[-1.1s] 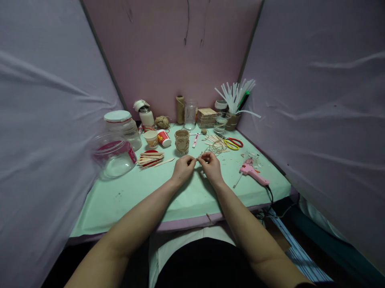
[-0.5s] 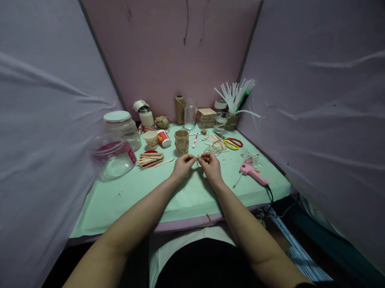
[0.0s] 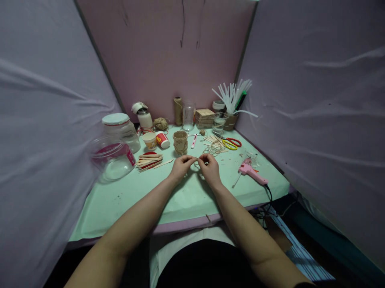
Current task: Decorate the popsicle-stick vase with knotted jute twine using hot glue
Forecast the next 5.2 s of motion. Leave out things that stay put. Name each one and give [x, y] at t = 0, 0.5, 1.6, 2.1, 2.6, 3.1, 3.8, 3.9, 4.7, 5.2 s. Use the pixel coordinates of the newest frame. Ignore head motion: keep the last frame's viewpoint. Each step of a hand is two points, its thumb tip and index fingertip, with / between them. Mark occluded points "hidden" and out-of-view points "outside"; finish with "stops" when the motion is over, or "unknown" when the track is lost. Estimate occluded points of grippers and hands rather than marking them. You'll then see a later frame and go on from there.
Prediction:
left hand: [196, 158]/[196, 160] [196, 158]/[196, 160] [195, 159]/[193, 161] [198, 162]/[195, 161] [197, 164]/[195, 164] [197, 165]/[195, 169] [194, 161]/[196, 162] [194, 161]/[195, 161] [197, 163]/[199, 162] [200, 163]/[200, 165]

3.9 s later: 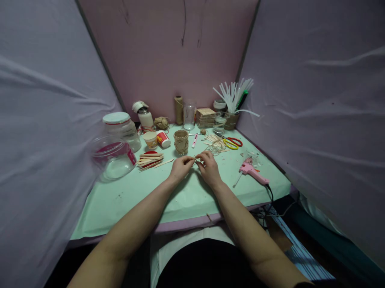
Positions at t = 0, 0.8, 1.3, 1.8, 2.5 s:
right hand: [198, 161]/[195, 159] [199, 156]/[200, 159] [201, 156]/[204, 156] stops

